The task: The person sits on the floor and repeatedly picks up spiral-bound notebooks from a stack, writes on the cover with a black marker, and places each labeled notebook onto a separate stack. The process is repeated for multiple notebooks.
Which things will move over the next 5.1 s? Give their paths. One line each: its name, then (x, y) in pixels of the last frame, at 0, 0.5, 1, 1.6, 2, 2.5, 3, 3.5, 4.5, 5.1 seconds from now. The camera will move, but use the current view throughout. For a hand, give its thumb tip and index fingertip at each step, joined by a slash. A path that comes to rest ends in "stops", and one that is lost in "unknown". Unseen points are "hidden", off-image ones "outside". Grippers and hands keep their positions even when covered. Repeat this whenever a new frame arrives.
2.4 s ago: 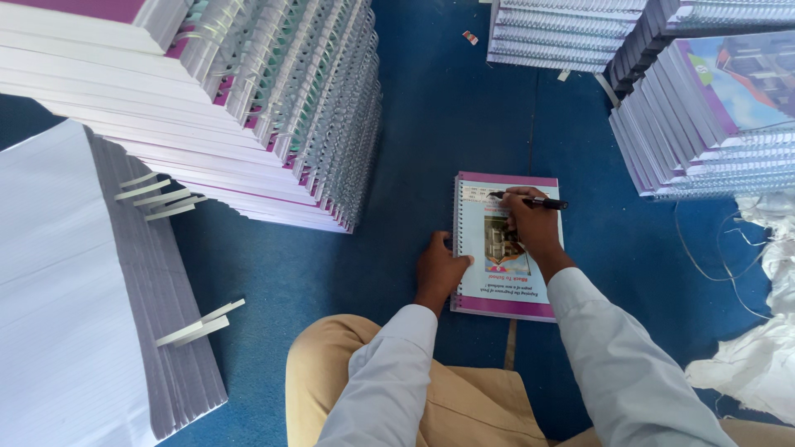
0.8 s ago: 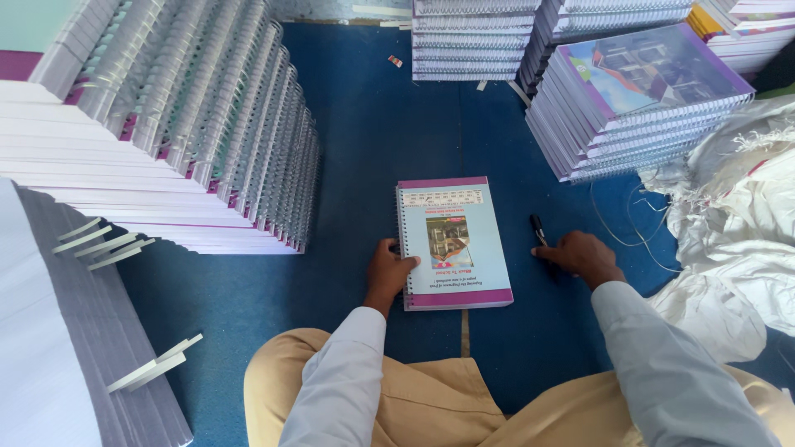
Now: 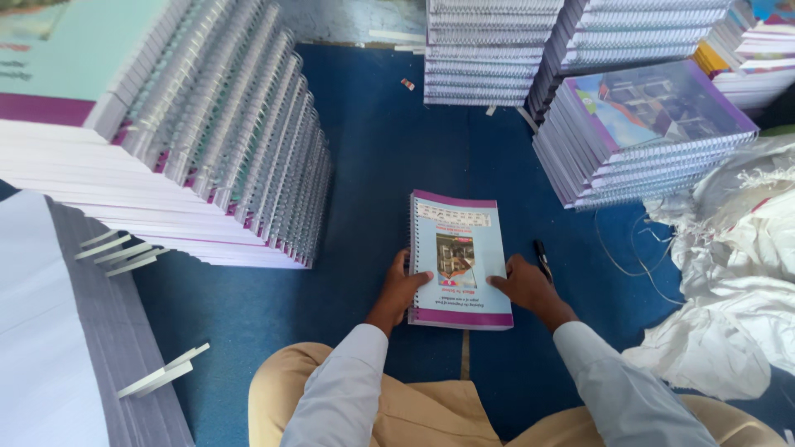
blue and purple spiral notebook: (458, 260) (462, 243) (465, 253) (495, 262) (507, 212) (507, 131) outside outside outside outside
left hand: (431, 274)/(415, 251) (442, 249)/(436, 210) (446, 233)/(479, 200) (451, 190)/(471, 141) (416, 207)/(406, 204) (399, 133)/(405, 130) outside outside outside outside
right hand: (490, 280)/(509, 275) (498, 236)/(500, 213) (493, 225)/(489, 196) (503, 232)/(497, 204) (546, 204)/(539, 185) (585, 117)/(568, 98) outside outside outside/(204, 2) outside/(190, 24)

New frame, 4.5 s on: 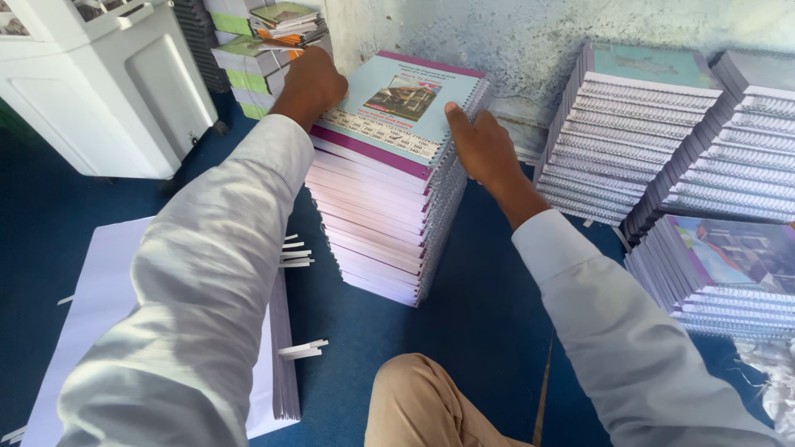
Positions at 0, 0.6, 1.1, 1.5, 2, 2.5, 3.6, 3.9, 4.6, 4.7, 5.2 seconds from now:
blue and purple spiral notebook: (739, 253) (739, 253) (739, 253) (739, 253) (739, 253) (739, 253) (739, 253) (739, 253) (750, 264) (747, 265) (729, 273)
left hand: (353, 84)/(325, 67) (348, 75)/(328, 63) (356, 81)/(340, 66) (351, 81)/(338, 70) (424, 57)/(438, 45) (609, 200)/(624, 189) (672, 306)/(667, 300) (710, 290)/(697, 276) (721, 300)/(737, 295) (712, 302)/(732, 295) (699, 304)/(716, 293)
right hand: (449, 104)/(466, 140) (462, 112)/(456, 149) (464, 112)/(459, 147) (463, 108)/(461, 140) (526, 131)/(517, 142) (609, 217)/(589, 235) (703, 337)/(713, 340) (708, 346)/(720, 345) (705, 348)/(716, 348) (707, 348)/(718, 348) (695, 353)/(704, 352)

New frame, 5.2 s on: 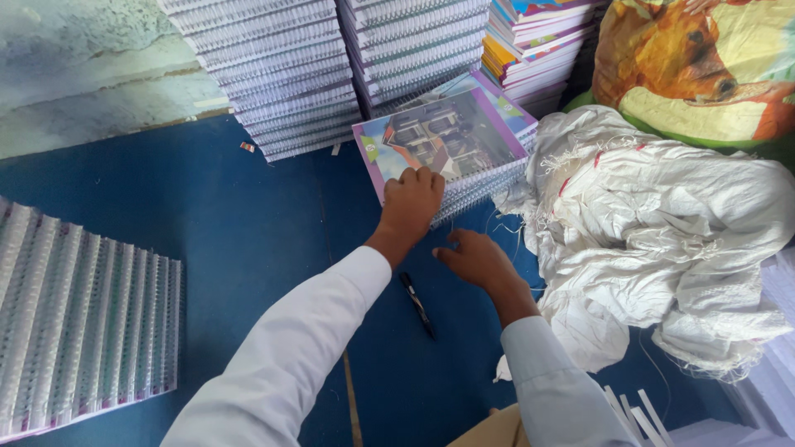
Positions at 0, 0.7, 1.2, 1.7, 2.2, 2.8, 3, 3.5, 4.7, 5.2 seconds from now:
black marker: (416, 304) (416, 304) (416, 304) (416, 304) (416, 304) (416, 304) (416, 304) (401, 289) (367, 280) (334, 292)
blue and purple spiral notebook: (437, 143) (438, 142) (426, 134) (364, 215) (314, 297) (337, 330) stops
left hand: (422, 195)/(428, 177) (448, 180)/(455, 160) (415, 165)/(414, 149) (316, 224)/(309, 196) (255, 310)/(255, 297) (290, 342)/(290, 329) (297, 348)/(292, 332) stops
right hand: (437, 252)/(452, 238) (436, 258)/(451, 243) (426, 256)/(441, 232) (397, 230)/(388, 229) (347, 312)/(355, 281) (356, 332)/(369, 308) (362, 336)/(378, 316) (383, 313)/(403, 310) (347, 279)/(347, 280) (311, 298)/(310, 292)

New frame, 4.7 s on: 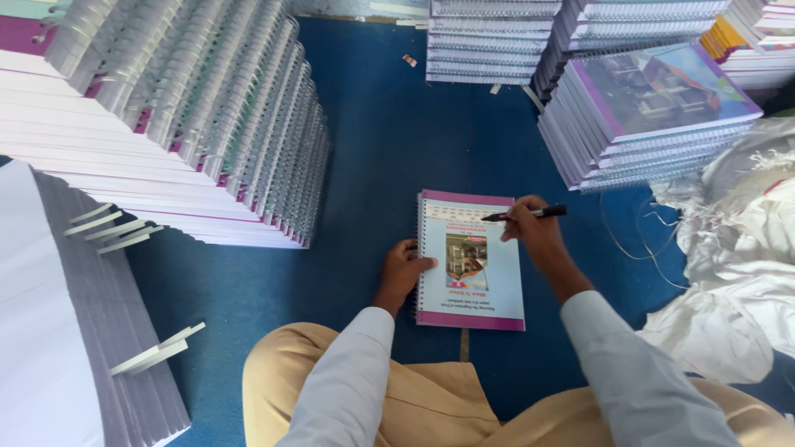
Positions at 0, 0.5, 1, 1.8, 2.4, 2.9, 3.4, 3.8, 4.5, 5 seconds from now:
black marker: (524, 215) (485, 216) (482, 217) (481, 218) (524, 204) (559, 240) (546, 250) (547, 243) stops
blue and purple spiral notebook: (468, 260) (467, 257) (467, 257) (467, 257) (468, 257) (468, 259) (470, 259) (472, 256) (480, 238) (476, 224)
left hand: (433, 261)/(420, 242) (434, 260)/(421, 242) (434, 260)/(421, 242) (434, 260)/(421, 242) (434, 260)/(421, 240) (435, 261)/(423, 241) (435, 260)/(423, 240) (441, 263)/(425, 233) (441, 253)/(424, 214) (427, 231)/(407, 185)
right hand: (512, 206)/(507, 208) (466, 213)/(463, 209) (461, 217)/(458, 213) (461, 216)/(457, 212) (506, 188)/(503, 211) (541, 243)/(554, 269) (538, 235)/(554, 248) (497, 258)/(526, 257) (519, 235)/(518, 245) (532, 234)/(521, 223)

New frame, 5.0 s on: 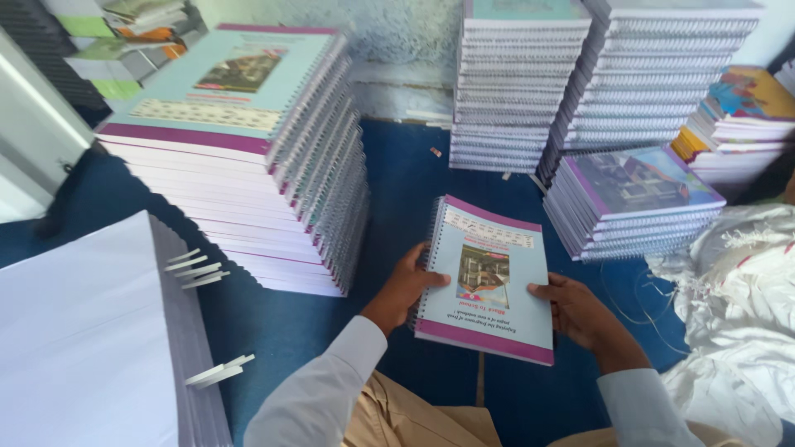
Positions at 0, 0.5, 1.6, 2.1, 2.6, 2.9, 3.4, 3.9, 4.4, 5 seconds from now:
blue and purple spiral notebook: (486, 277) (485, 196) (259, 25) (224, 56) (228, 60) (229, 66) stops
left hand: (447, 279)/(432, 245) (435, 187)/(408, 157) (191, 15)/(185, 11) (163, 57)/(146, 29) (168, 61)/(151, 35) (168, 62)/(150, 37) (174, 58)/(148, 52) (249, 39)/(229, 2) (432, 123)/(429, 100) (463, 263)/(464, 249)
right hand: (532, 287)/(525, 281) (557, 202)/(538, 201) (338, 19)/(334, 28) (292, 58)/(303, 63) (287, 69)/(305, 61) (295, 66)/(333, 53) (280, 82)/(331, 69) (337, 72)/(356, 86) (461, 117)/(456, 131) (565, 256)/(553, 265)

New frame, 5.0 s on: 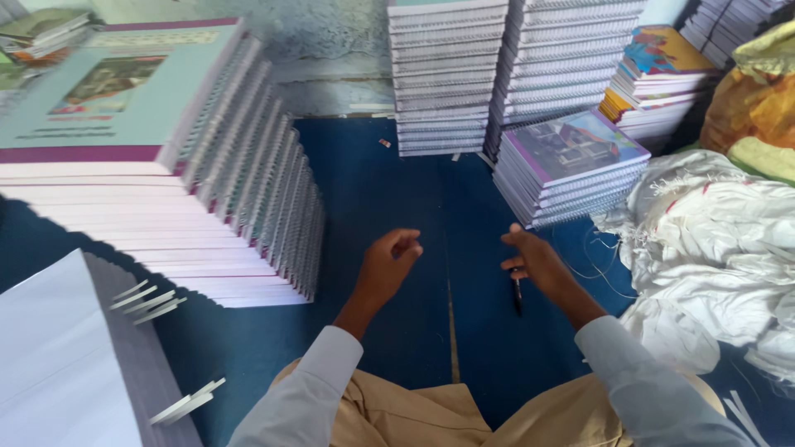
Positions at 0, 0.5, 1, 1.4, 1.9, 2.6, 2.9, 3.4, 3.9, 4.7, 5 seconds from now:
blue and purple spiral notebook: (575, 148) (575, 148) (575, 148) (575, 148) (570, 148) (570, 146) (566, 147) (548, 152) (547, 151) (467, 184) (447, 241)
left hand: (419, 248)/(419, 234) (427, 290)/(422, 276) (427, 283)/(417, 265) (428, 284)/(413, 263) (430, 286)/(416, 266) (430, 284)/(418, 267) (431, 285)/(420, 268) (431, 284)/(420, 267) (431, 283)/(421, 268) (422, 271)/(409, 258) (418, 271)/(409, 251)
right hand: (513, 226)/(506, 236) (480, 276)/(483, 271) (467, 290)/(474, 281) (484, 272)/(495, 261) (535, 192)/(552, 176) (540, 182)/(547, 169) (533, 179)/(543, 175) (516, 208)/(523, 188) (535, 185)/(537, 181) (485, 166)/(495, 152) (468, 210)/(468, 203)

